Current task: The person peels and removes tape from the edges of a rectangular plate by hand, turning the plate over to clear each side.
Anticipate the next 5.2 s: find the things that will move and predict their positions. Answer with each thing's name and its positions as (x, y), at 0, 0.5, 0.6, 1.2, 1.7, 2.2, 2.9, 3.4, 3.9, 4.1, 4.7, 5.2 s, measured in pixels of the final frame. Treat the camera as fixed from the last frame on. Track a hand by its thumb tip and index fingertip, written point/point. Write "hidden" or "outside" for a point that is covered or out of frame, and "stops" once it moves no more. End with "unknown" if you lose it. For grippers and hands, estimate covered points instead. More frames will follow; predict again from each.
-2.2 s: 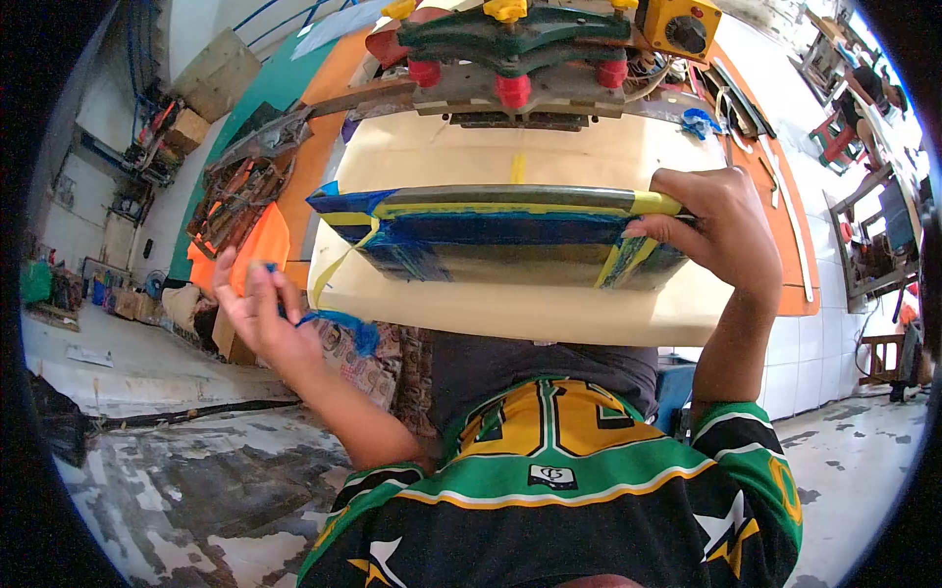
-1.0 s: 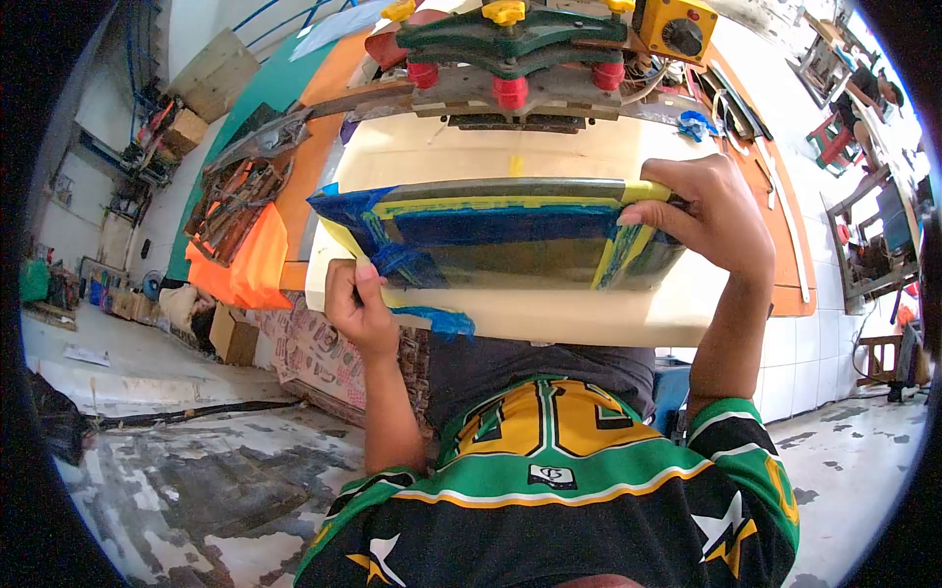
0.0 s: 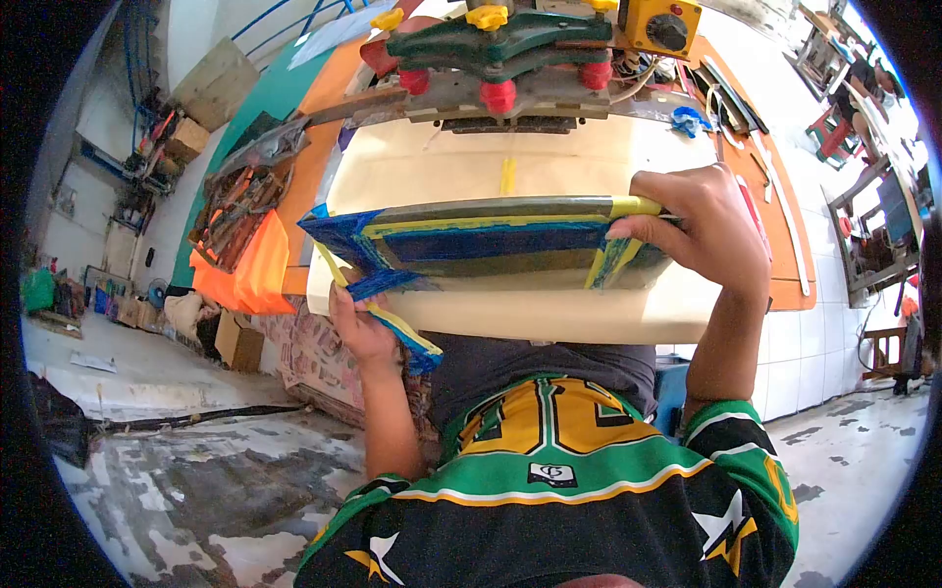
gray rectangular plate with taped edges: (490, 247) (493, 253) (494, 253) (494, 262) (494, 260) (491, 249) (489, 254) (488, 247) (499, 252) (504, 242) (521, 223) (559, 226)
blue and yellow tape strip: (375, 309) (352, 309) (348, 309) (355, 299) (361, 305) (405, 323) (426, 340) (425, 346) (381, 323) (387, 309) (382, 285) (431, 263)
left hand: (334, 289)/(351, 277) (284, 280)/(318, 268) (277, 269)/(309, 255) (301, 247)/(310, 244) (327, 264)/(330, 259) (373, 301)/(381, 314) (433, 337)/(426, 344) (430, 362)/(415, 364) (352, 289)/(329, 262) (363, 280)/(351, 260) (352, 242)/(350, 234) (423, 219)/(422, 229)
right hand: (611, 231)/(658, 210) (614, 245)/(661, 224) (614, 244)/(662, 222) (616, 264)/(662, 240) (614, 258)/(662, 234) (609, 234)/(657, 210) (611, 238)/(657, 216) (611, 229)/(650, 205) (625, 239)/(652, 212) (658, 226)/(667, 194) (689, 170)/(668, 161) (680, 165)/(665, 170)

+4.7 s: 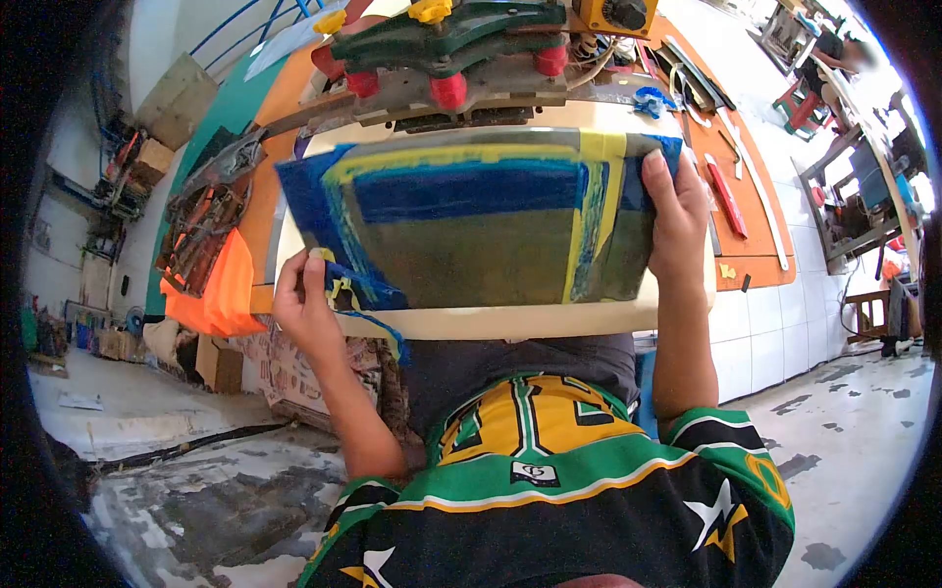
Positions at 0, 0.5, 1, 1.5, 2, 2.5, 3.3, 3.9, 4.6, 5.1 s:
gray rectangular plate with taped edges: (478, 223) (520, 221) (521, 224) (520, 223) (520, 222) (520, 224) (536, 223) stops
blue and yellow tape strip: (344, 298) (392, 270) (385, 284) (408, 352) (276, 371) (325, 333) (495, 361) (485, 404) (484, 395) (478, 386)
left hand: (310, 257)/(308, 249) (380, 226)/(381, 236) (355, 245)/(351, 246) (376, 338)/(388, 355) (240, 354)/(247, 331) (282, 364)/(271, 304) (513, 385)/(484, 361) (497, 415)/(496, 392) (497, 410)/(490, 397) (476, 407)/(482, 394)
right hand: (654, 153)/(631, 146) (645, 148)/(629, 154) (637, 157)/(627, 165) (636, 158)/(624, 158) (637, 157)/(627, 157) (642, 156)/(648, 138) (530, 369)/(493, 334) (499, 423)/(499, 371) (493, 424)/(495, 363) (509, 424)/(495, 359)

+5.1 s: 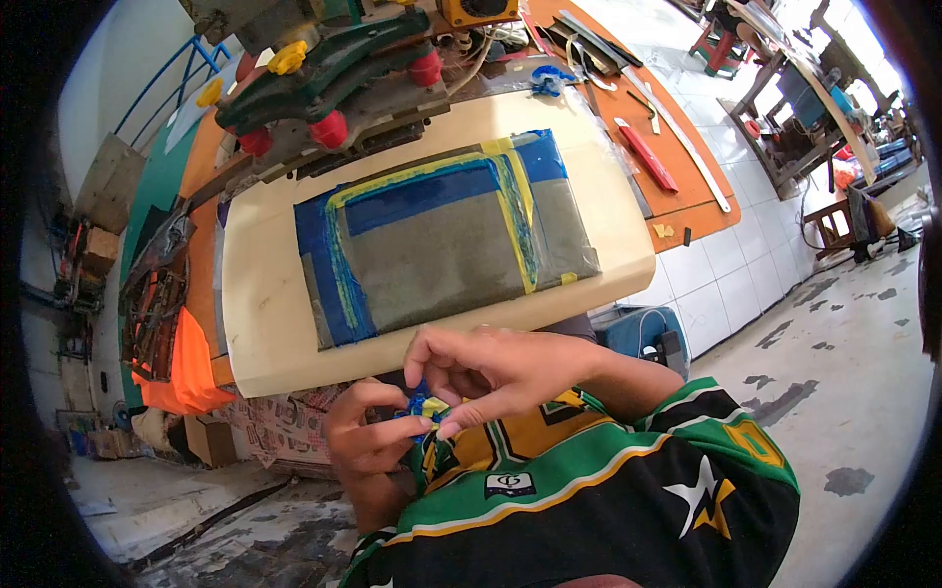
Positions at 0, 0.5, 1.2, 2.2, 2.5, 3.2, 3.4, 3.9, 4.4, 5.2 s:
blue and yellow tape strip: (427, 410) (408, 415) (394, 362) (410, 410) (415, 414) (627, 75) (581, 111) stops
left hand: (427, 432)/(425, 420) (414, 432)/(396, 415) (387, 405)/(363, 401) (364, 406)/(345, 388) (375, 375)/(358, 373) (410, 382)/(413, 350) (398, 368)/(400, 345) (374, 328)/(373, 312) (382, 325)/(382, 310) (421, 296)/(413, 290)
right hand: (450, 446)/(424, 385) (434, 415)/(433, 402) (434, 393)/(448, 385) (443, 401)/(431, 374) (429, 423)/(385, 378) (658, 78)/(659, 40) (617, 90)/(616, 59) (506, 189)/(492, 177) (500, 185)/(498, 178) (488, 124)/(504, 129)

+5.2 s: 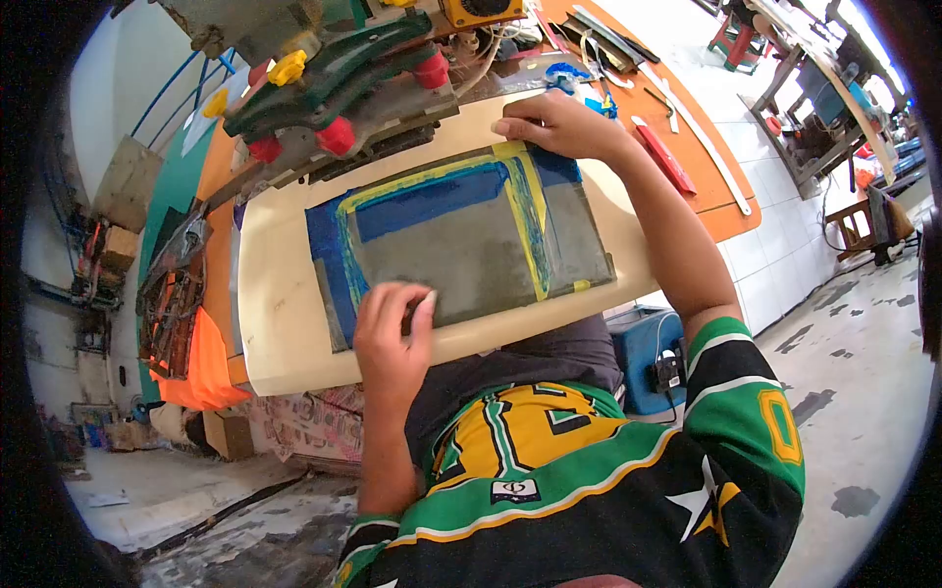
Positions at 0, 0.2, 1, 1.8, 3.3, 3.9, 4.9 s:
wide blue tape strip: (430, 201) (430, 201) (430, 201) (386, 222) (199, 375) (375, 381) (596, 32)
left hand: (430, 302)/(423, 297) (500, 230)/(472, 215) (494, 165)/(477, 168) (506, 171)/(482, 176) (170, 399)/(176, 386) (297, 368)/(289, 338) (419, 264)/(417, 249)
right hand: (498, 126)/(515, 130) (496, 132)/(525, 136) (498, 133)/(537, 140) (498, 136)/(538, 140) (499, 143)/(537, 144) (503, 126)/(512, 123) (565, 51)/(555, 72)

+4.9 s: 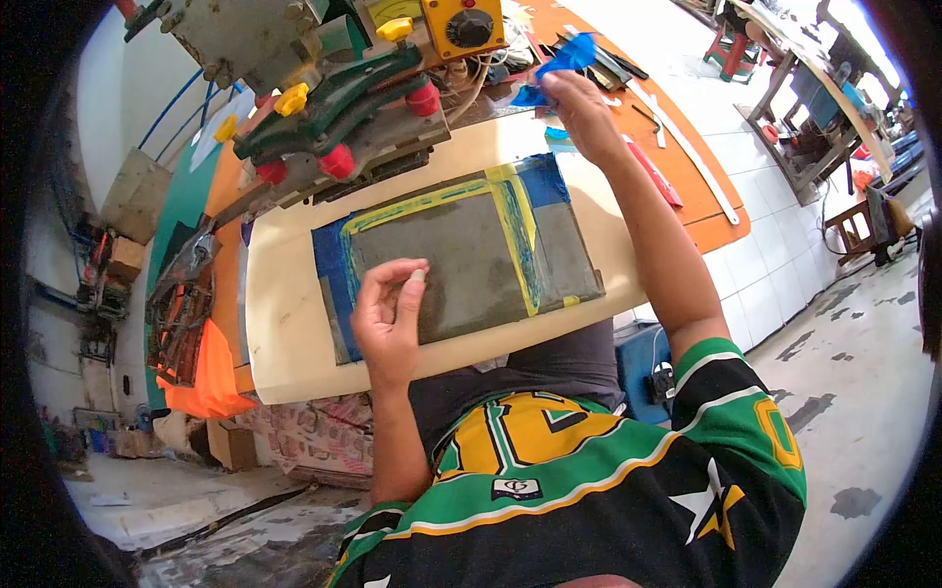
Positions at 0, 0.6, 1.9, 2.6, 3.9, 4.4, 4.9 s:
wide blue tape strip: (568, 59) (542, 90) (555, 93) stops
left hand: (414, 279)/(412, 266) (362, 299)/(365, 296) (437, 326)/(423, 300) (465, 319)/(454, 280) (514, 329)/(527, 305) outside outside
right hand: (546, 76)/(539, 97) (563, 72)/(549, 72) (543, 89)/(541, 71) (544, 83)/(548, 80) (500, 154)/(538, 158) (498, 155)/(544, 151) (502, 147)/(544, 153)

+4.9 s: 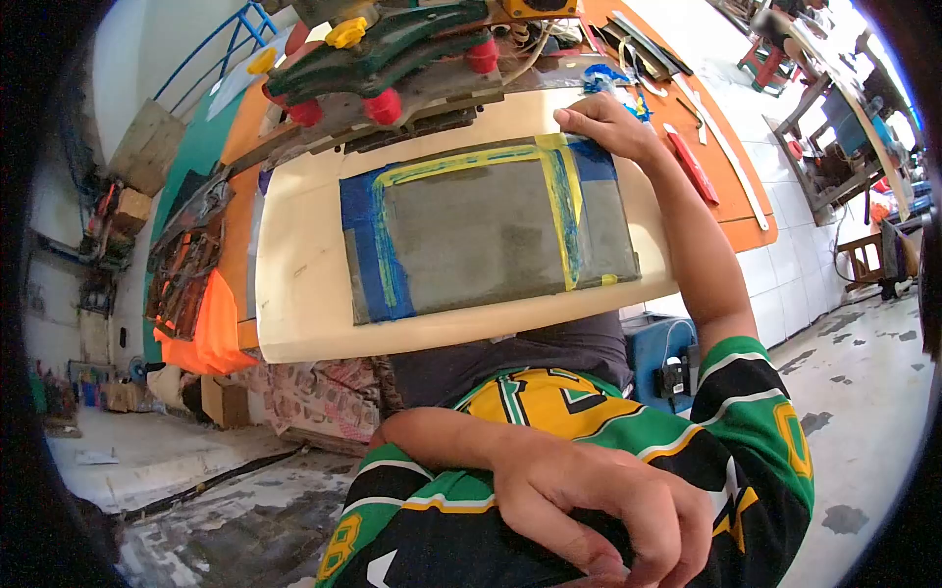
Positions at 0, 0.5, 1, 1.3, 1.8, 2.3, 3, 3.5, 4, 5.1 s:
left hand: (614, 586)/outside (430, 262)/(427, 230) (400, 266)/(387, 230) (400, 265)/(387, 229) (398, 263)/(388, 230) stops
right hand: (555, 117)/(594, 130) (571, 119)/(568, 127) (578, 141)/(572, 129) (578, 148)/(578, 142) (576, 149)/(577, 144) (576, 152)/(571, 145) (575, 146)/(573, 143) (579, 148)/(575, 142) (578, 147)/(577, 145) (595, 128)/(594, 134)

